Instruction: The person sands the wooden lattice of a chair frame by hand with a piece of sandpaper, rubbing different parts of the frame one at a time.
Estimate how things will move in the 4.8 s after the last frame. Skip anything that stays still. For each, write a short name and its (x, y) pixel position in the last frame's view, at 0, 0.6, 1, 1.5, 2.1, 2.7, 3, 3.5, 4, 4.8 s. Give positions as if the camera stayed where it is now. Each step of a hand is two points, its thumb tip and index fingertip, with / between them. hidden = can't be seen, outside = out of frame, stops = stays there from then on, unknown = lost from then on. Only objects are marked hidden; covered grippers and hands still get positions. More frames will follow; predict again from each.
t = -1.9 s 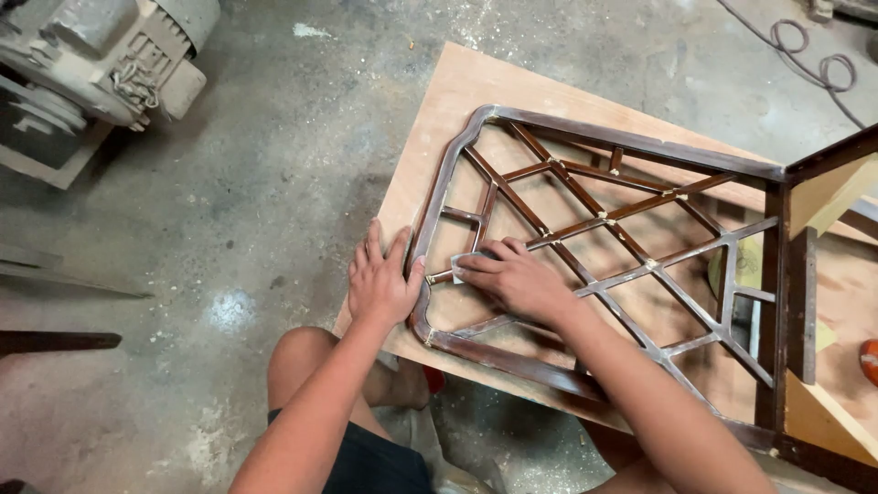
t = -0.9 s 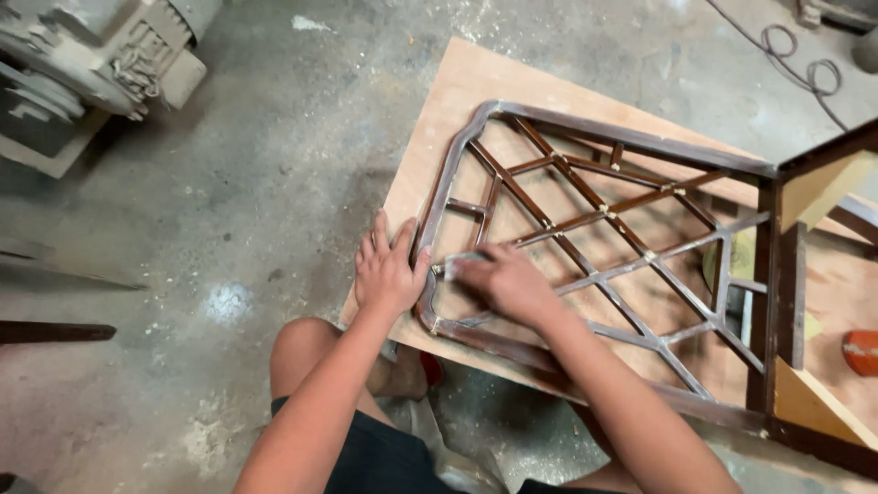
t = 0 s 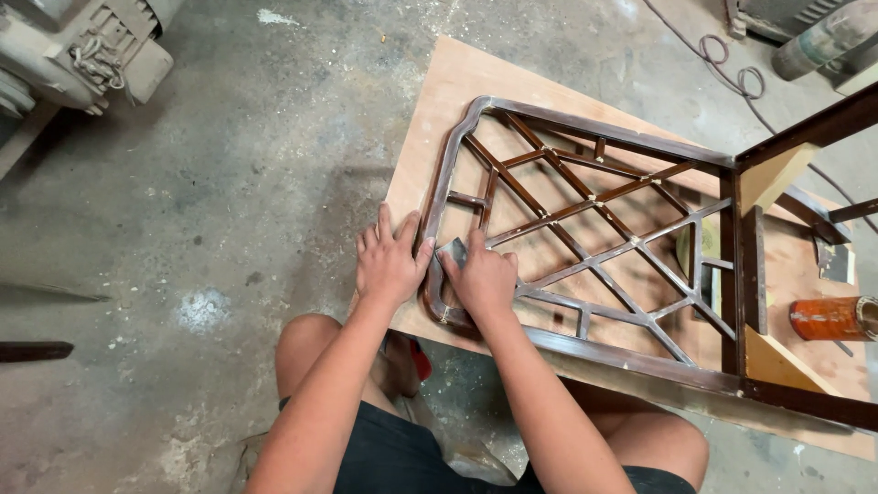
folded gray sandpaper: (454, 255) (455, 250) (468, 261) (453, 258) (461, 249) (456, 251) (455, 254) (455, 256) (459, 251) (500, 263)
right hand: (441, 256)/(469, 252) (440, 257)/(462, 249) (458, 268)/(478, 257) (446, 262)/(466, 251) (446, 256)/(467, 243) (444, 255)/(466, 245) (443, 259)/(466, 252) (444, 262)/(466, 253) (445, 257)/(467, 244) (490, 268)/(504, 263)

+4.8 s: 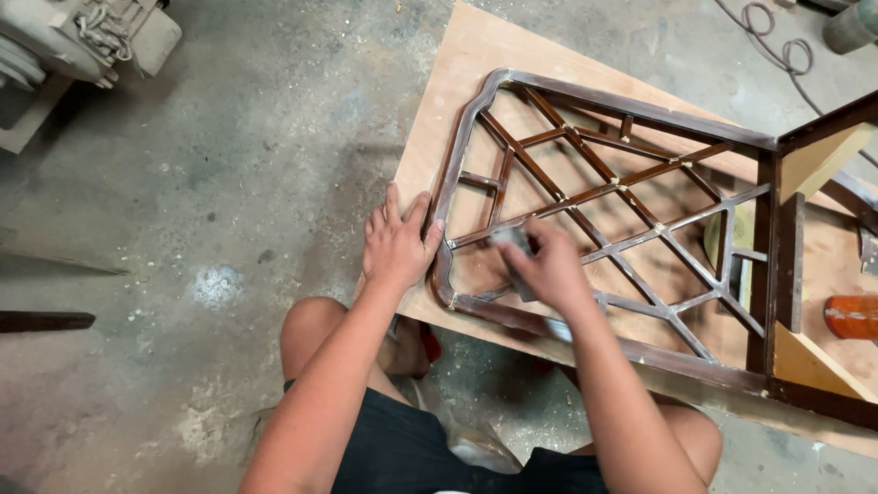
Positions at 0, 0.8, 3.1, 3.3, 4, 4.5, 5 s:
folded gray sandpaper: (513, 250) (539, 294) (489, 255) (480, 240) (480, 234) (478, 238) (474, 239)
left hand: (440, 226)/(427, 201) (331, 300)/(315, 288) unknown
right hand: (503, 254)/(518, 249) (525, 308)/(552, 306) (479, 262)/(492, 239) (469, 243)/(491, 232) (466, 240)/(483, 237) (460, 245)/(476, 240) (462, 243)/(474, 240)

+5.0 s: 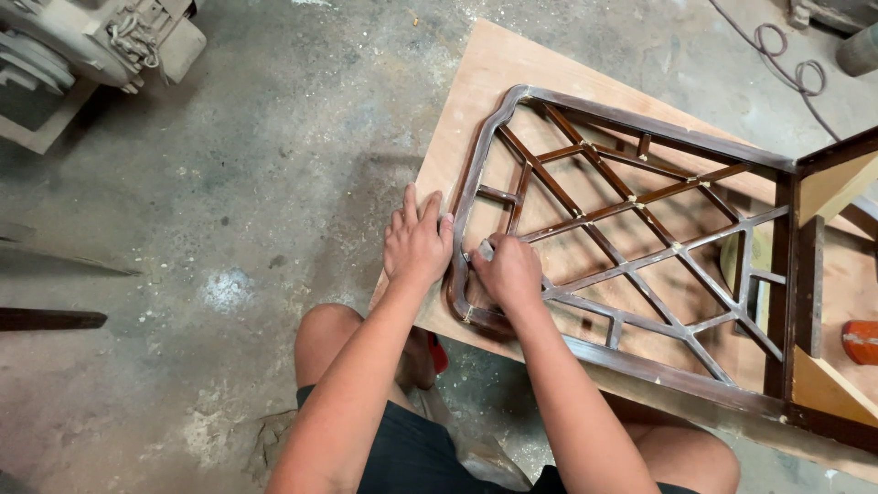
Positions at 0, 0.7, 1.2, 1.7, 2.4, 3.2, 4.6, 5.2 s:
folded gray sandpaper: (486, 251) (485, 251) (490, 251) (487, 252) (493, 255) (506, 245) (515, 235) (519, 240)
right hand: (473, 255)/(486, 252) (474, 254)/(488, 253) (475, 253)/(497, 247) (474, 254)/(491, 250) (484, 272)/(501, 253) (492, 266)/(483, 261) (484, 267)/(475, 262) (490, 273)/(479, 267)

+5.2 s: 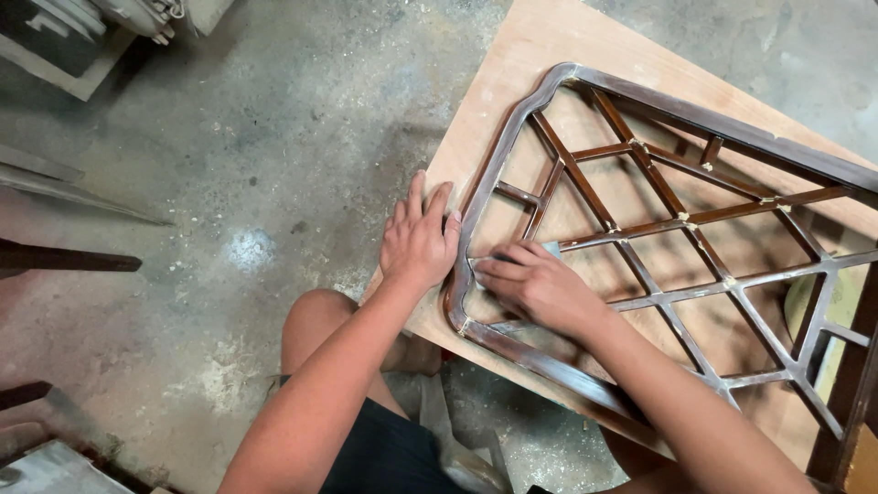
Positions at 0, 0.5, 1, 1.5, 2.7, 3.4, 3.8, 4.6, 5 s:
folded gray sandpaper: (532, 255) (522, 262) (530, 254) (528, 260) (531, 259) (535, 255) (506, 257) (489, 254) (513, 276)
right hand: (493, 289)/(482, 280) (494, 285)/(481, 272) (491, 284)/(481, 275) (484, 286)/(479, 275) (493, 284)/(486, 271) (490, 283)/(485, 276) (494, 270)/(511, 254) (473, 259)/(493, 257) (502, 264)/(515, 253)

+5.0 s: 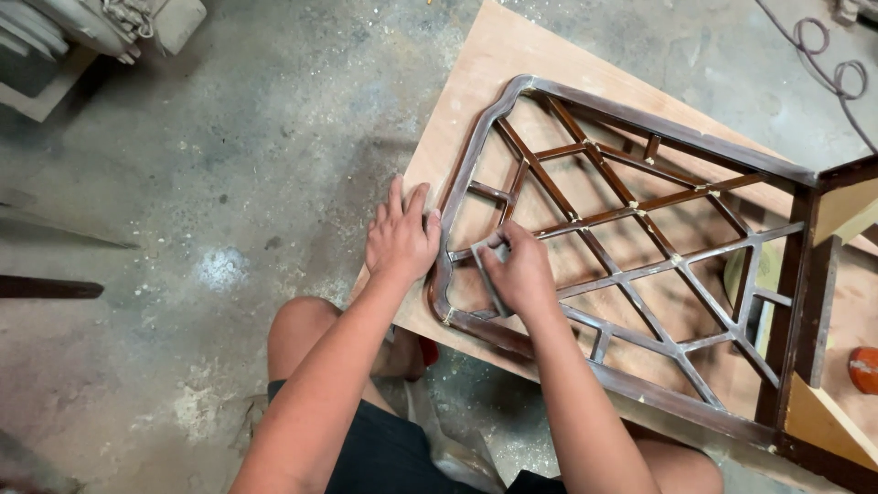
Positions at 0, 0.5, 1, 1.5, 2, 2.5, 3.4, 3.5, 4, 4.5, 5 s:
folded gray sandpaper: (490, 263) (469, 237) (474, 206) (471, 205) (476, 191) (478, 193) (482, 183) (475, 194) (475, 194) (486, 169) (477, 193)
right hand: (479, 252)/(489, 242) (478, 212)/(491, 203) (470, 202)/(486, 180) (466, 203)/(484, 181) (467, 199)/(473, 197) (459, 218)/(468, 202) (462, 208)/(472, 191) (458, 218)/(469, 201) (457, 218)/(467, 203) (466, 198)/(477, 181) (460, 216)/(469, 198)

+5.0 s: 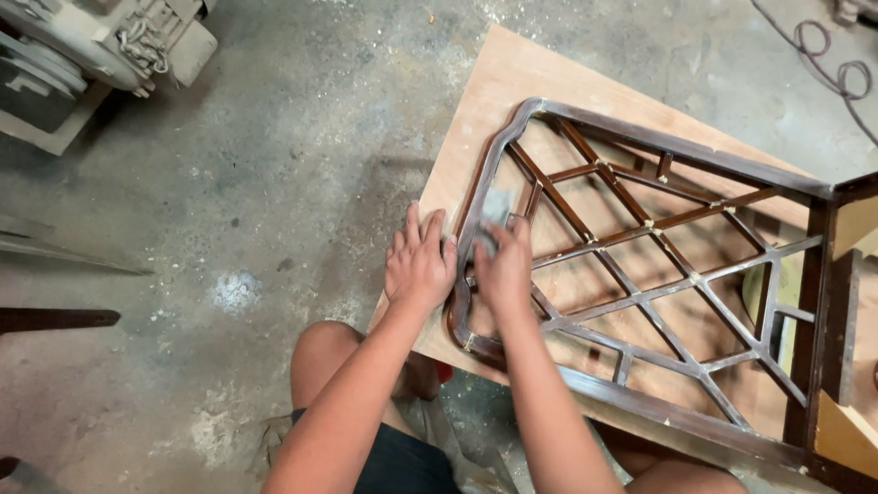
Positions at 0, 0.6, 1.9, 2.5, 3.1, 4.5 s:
folded gray sandpaper: (494, 217) (501, 190) (510, 184) (514, 187) (500, 196) (504, 188)
right hand: (478, 239)/(486, 221) (491, 204)/(500, 181) (493, 198)/(497, 183) (511, 196)/(531, 167) (504, 191)/(503, 180) (494, 197)/(495, 185)

